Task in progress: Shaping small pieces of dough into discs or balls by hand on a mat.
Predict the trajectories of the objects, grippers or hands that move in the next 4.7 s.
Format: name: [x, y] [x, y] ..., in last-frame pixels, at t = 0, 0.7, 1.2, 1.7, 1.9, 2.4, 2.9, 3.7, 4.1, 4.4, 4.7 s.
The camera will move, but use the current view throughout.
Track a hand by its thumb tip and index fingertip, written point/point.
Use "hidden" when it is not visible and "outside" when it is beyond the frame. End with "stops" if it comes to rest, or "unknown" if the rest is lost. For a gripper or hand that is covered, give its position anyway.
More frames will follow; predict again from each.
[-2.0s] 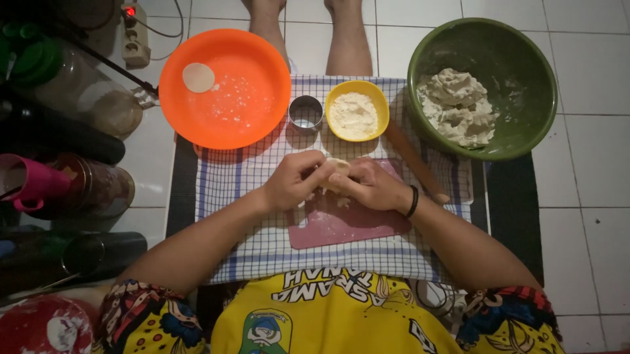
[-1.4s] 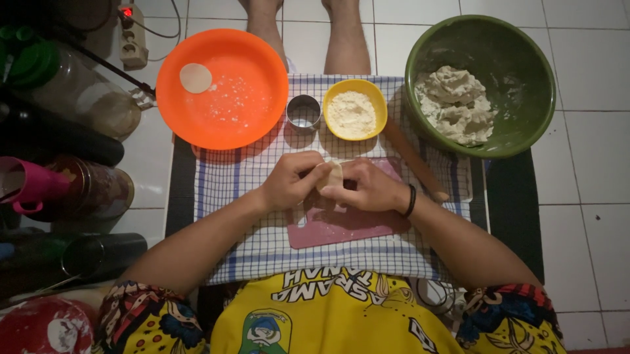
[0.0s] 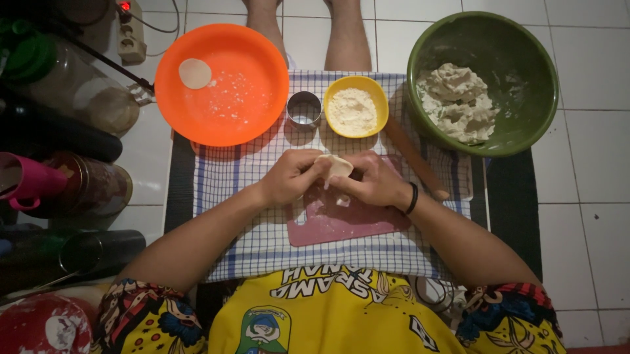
left hand: [329, 161]/[322, 185] [326, 159]/[327, 167] [333, 160]/[328, 172] [336, 171]/[331, 171] [332, 167]/[326, 169] [331, 169]/[325, 168] [333, 171]/[330, 169] [336, 170]/[332, 169] [329, 155]/[325, 157] [331, 160]/[327, 173] [329, 158]/[326, 178]

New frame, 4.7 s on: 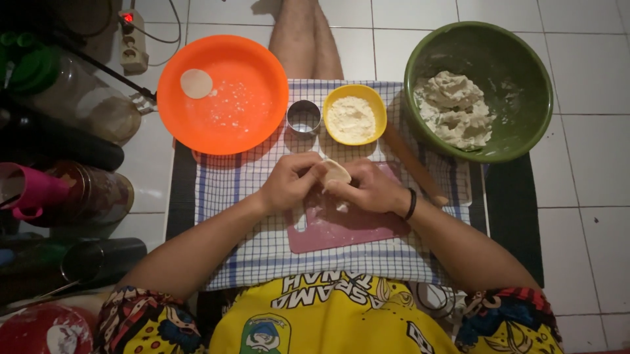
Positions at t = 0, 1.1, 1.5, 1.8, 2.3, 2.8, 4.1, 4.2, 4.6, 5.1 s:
left hand: [327, 166]/[326, 185] [332, 169]/[323, 190] [329, 170]/[325, 186] [326, 167]/[324, 183] [335, 172]/[330, 168] [332, 166]/[327, 165] [330, 169]/[331, 171] [329, 167]/[330, 170] [331, 167]/[333, 166] [333, 171]/[331, 174]
right hand: [327, 189]/[345, 197] [327, 185]/[342, 195] [328, 185]/[340, 193] [326, 184]/[337, 187] [330, 187]/[342, 194] [325, 186]/[337, 196] [328, 186]/[343, 198] stops

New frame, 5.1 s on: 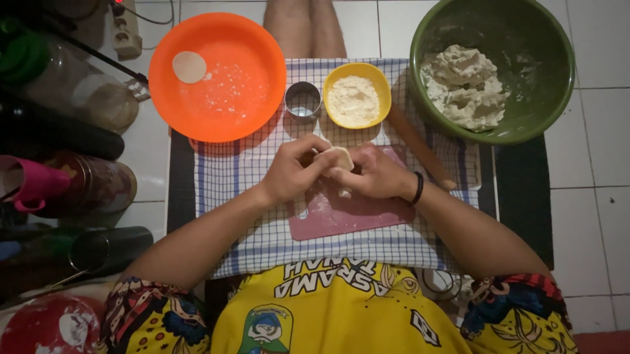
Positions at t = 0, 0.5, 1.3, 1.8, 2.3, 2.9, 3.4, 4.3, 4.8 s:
small flat dough disc: [339, 160] [336, 153] [330, 159] [331, 155] [329, 155] [329, 143] [335, 149] stops
left hand: [334, 153]/[333, 156] [331, 146]/[332, 159] [332, 151]/[326, 177] [331, 145]/[324, 175] [330, 145]/[333, 151] [325, 141]/[328, 132] [336, 164]/[335, 148] [327, 148]/[335, 147] [329, 152]/[337, 150]
right hand: [332, 176]/[345, 183] [328, 165]/[341, 182] [333, 163]/[351, 183] [330, 162]/[346, 179] [330, 163]/[344, 177] [321, 168]/[330, 159] [333, 157]/[338, 172] [334, 152]/[341, 180] [331, 158]/[341, 178]

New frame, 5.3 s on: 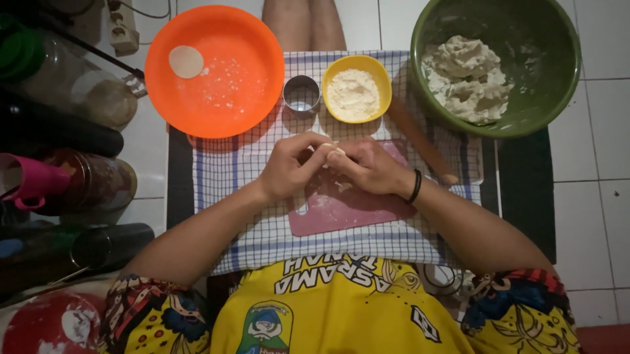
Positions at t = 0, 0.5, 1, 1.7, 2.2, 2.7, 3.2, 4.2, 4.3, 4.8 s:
left hand: [330, 146]/[338, 146] [332, 145]/[338, 143] [331, 148]/[339, 146] [328, 146]/[331, 147] [332, 151]/[329, 148] [331, 151]/[327, 150] [335, 158]/[330, 151] stops
right hand: [329, 159]/[340, 176] [333, 156]/[346, 175] [327, 164]/[341, 177] [323, 173]/[342, 176] [323, 171]/[339, 174] [326, 162]/[337, 168] [330, 163]/[346, 168] [328, 168]/[329, 170] [327, 168]/[331, 171] [323, 175]/[339, 174]

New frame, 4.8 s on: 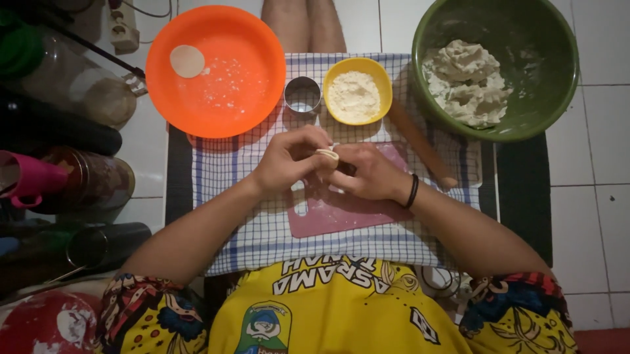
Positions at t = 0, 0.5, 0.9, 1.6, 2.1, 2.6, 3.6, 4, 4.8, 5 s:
left hand: [333, 163]/[330, 156] [327, 152]/[331, 145] [328, 154]/[326, 159] [328, 142]/[332, 148] [330, 150]/[332, 156] [325, 142]/[329, 149] [332, 157]/[337, 162] [334, 160]/[338, 158] [337, 166]/[338, 160] [336, 158]/[336, 151]
right hand: [322, 177]/[338, 176] [325, 170]/[339, 177] [321, 182]/[343, 179] [331, 166]/[341, 177] [328, 166]/[343, 180] [325, 169]/[343, 177] [338, 148]/[352, 171] [340, 143]/[355, 168] [334, 154]/[349, 169] [332, 165]/[347, 166]

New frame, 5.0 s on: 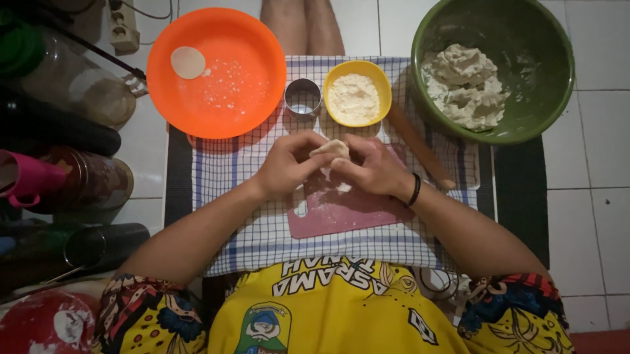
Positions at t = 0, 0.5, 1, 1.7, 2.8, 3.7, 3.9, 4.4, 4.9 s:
left hand: [335, 158]/[335, 152] [332, 157]/[331, 152] [328, 149]/[328, 154] [327, 147]/[324, 149] [331, 156]/[328, 158] [333, 160]/[333, 153] [333, 159]/[331, 158] [321, 136]/[325, 140] [331, 150]/[332, 152]
right hand: [331, 165]/[347, 166] [318, 170]/[335, 168] [329, 157]/[337, 173] [320, 177]/[337, 184] [321, 177]/[339, 176] [330, 165]/[340, 175] [325, 165]/[338, 181] [324, 160]/[338, 178] [321, 172]/[342, 182]

